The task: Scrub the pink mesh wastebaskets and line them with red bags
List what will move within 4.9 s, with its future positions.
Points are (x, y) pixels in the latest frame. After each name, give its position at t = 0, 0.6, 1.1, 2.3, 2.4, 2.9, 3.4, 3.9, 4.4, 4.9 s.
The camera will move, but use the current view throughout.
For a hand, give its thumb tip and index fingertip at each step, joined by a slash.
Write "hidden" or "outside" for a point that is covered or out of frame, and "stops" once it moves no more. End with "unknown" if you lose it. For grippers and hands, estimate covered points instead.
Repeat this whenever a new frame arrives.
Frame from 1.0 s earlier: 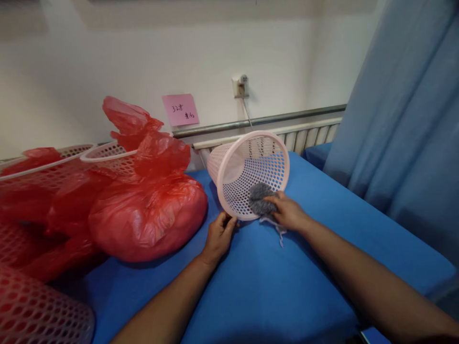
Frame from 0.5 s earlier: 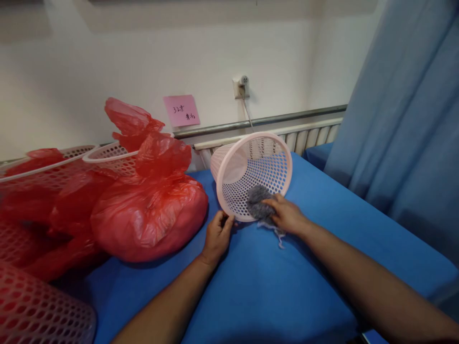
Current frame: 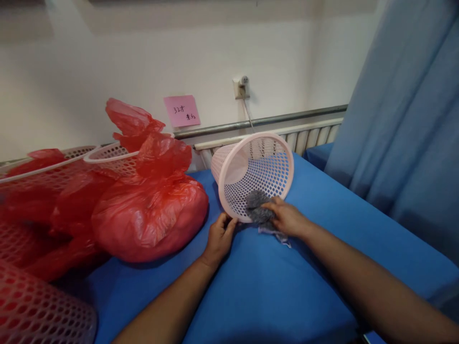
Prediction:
gray scrubbing cloth: (259, 208) (274, 192) (275, 192) (278, 191) (264, 204) (275, 189) (278, 195) stops
left hand: (237, 219)/(238, 220) (233, 216)/(233, 218) (237, 219)/(237, 220) (231, 215)/(231, 214) (239, 220)/(239, 216) (233, 217)/(232, 217) stops
right hand: (272, 220)/(261, 207) (282, 208)/(273, 197) (283, 208)/(276, 196) (284, 205)/(278, 198) (270, 217)/(268, 206) (281, 203)/(276, 189) (283, 205)/(274, 195) stops

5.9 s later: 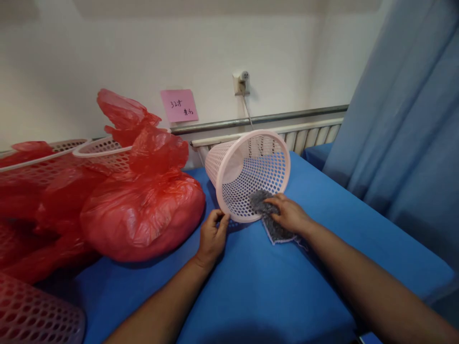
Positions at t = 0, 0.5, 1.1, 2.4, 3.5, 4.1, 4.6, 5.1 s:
gray scrubbing cloth: (267, 211) (259, 216) (267, 210) (268, 202) (272, 200) (271, 201) (276, 194) (262, 221)
left hand: (230, 215)/(231, 216) (236, 218)/(237, 218) (234, 217)/(235, 217) (234, 218)/(234, 216) (230, 215)/(229, 212) (230, 215)/(230, 216) (227, 214)/(229, 219) (227, 217)/(227, 226)
right hand: (273, 214)/(264, 201) (267, 222)/(256, 207) (273, 214)/(265, 199) (274, 211)/(268, 198) (275, 208)/(271, 194) (274, 209)/(270, 196) (281, 200)/(276, 187) (267, 218)/(258, 205)

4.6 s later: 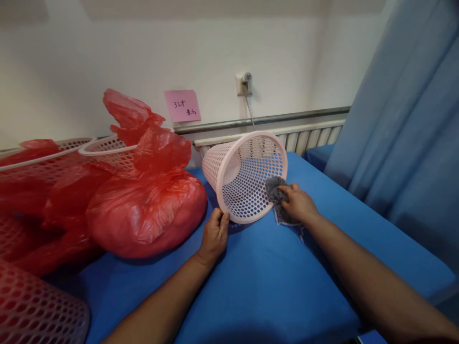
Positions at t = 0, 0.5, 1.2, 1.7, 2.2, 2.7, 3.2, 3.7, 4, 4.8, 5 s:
pink mesh wastebasket: (247, 176) (248, 178) (253, 177) (254, 177) (250, 179) (247, 180) (239, 172) (242, 172) (244, 171) (241, 172) (234, 174)
gray scrubbing cloth: (277, 194) (263, 221) (261, 217) (260, 211) (207, 213) (290, 199) (255, 241) (216, 210) (242, 229) (248, 236) (246, 192)
left hand: (229, 213)/(231, 218) (228, 216)/(229, 224) (234, 216)/(234, 219) (237, 220)/(237, 219) unknown
right hand: (282, 200)/(277, 188) (269, 218)/(259, 205) (271, 219)/(261, 206) (269, 219)/(262, 207) (231, 225)/(212, 211) (291, 189)/(288, 187) (253, 231)/(246, 218) (240, 216)/(219, 208) (263, 234)/(241, 229) (247, 228)/(240, 215) (244, 179)/(244, 165)

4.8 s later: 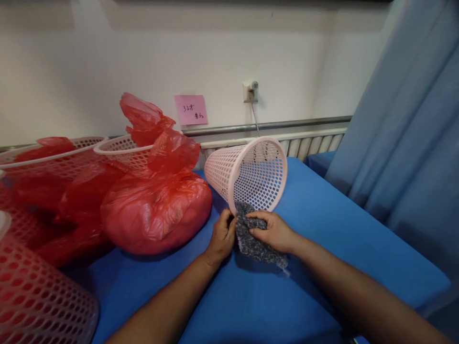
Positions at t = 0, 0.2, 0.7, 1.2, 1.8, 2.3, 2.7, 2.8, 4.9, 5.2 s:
gray scrubbing cloth: (252, 236) (253, 193) (274, 208) (219, 203) (283, 215) (275, 174) (253, 220) (263, 215) (247, 236) (265, 198)
right hand: (252, 228)/(245, 216) (252, 181)/(251, 169) (276, 210)/(271, 204) (240, 211)/(224, 203) (284, 206)/(284, 200) (274, 184)/(272, 168) (262, 230)/(250, 227) (275, 219)/(268, 219) (259, 237)/(247, 229) (272, 204)/(266, 189)

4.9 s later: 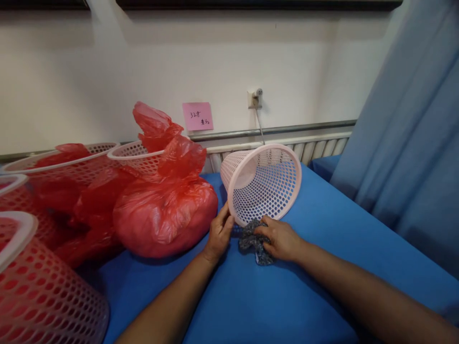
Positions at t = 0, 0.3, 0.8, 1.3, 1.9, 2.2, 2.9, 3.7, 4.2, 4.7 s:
pink mesh wastebasket: (261, 183) (261, 184) (260, 185) (260, 180) (258, 183) (245, 167) (260, 179) (259, 172) stops
gray scrubbing cloth: (254, 240) (272, 202) (298, 189) (255, 238) (317, 210) (290, 231) (254, 255) (243, 261) (237, 265) (247, 264)
empty red plastic bag: (101, 197) (101, 197) (101, 197) (101, 197) (101, 197) (101, 197) (101, 197) (101, 197) (88, 202) (75, 167)
left hand: (233, 217)/(234, 200) (240, 216)/(235, 196) (239, 216)/(232, 196) (240, 216)/(232, 197) (230, 214)/(223, 196) (216, 186)/(209, 173) (217, 160)/(221, 161) unknown
right hand: (266, 240)/(254, 232) (279, 207)/(273, 192) (301, 180)/(298, 176) (261, 238)/(257, 222) (320, 202)/(329, 197) (286, 221)/(285, 209) (262, 253)/(256, 236) (165, 240)/(143, 228) (101, 182)/(95, 178) (116, 141)/(86, 106)

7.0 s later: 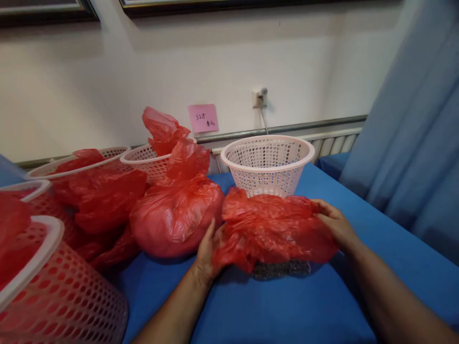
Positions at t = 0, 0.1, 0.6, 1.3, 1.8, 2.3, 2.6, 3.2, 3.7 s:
empty red plastic bag: (273, 229) (281, 231) (274, 247) (280, 249) (267, 267) (265, 272) (268, 279) (275, 240) (271, 230)
left hand: (218, 218)/(237, 222) (218, 220)/(239, 222) (229, 237)/(227, 223) (231, 239)/(225, 243) (222, 230)/(223, 219) (239, 245)/(235, 244) (238, 251)/(228, 252) (234, 233)/(234, 223) (230, 244)/(224, 234)
right hand: (308, 217)/(303, 206) (317, 217)/(311, 206) (324, 210)/(322, 206) (320, 216)/(316, 203) (276, 251)/(266, 246) (281, 247)/(268, 240) (279, 248)/(270, 225) (297, 216)/(296, 218) (301, 212)/(301, 216)

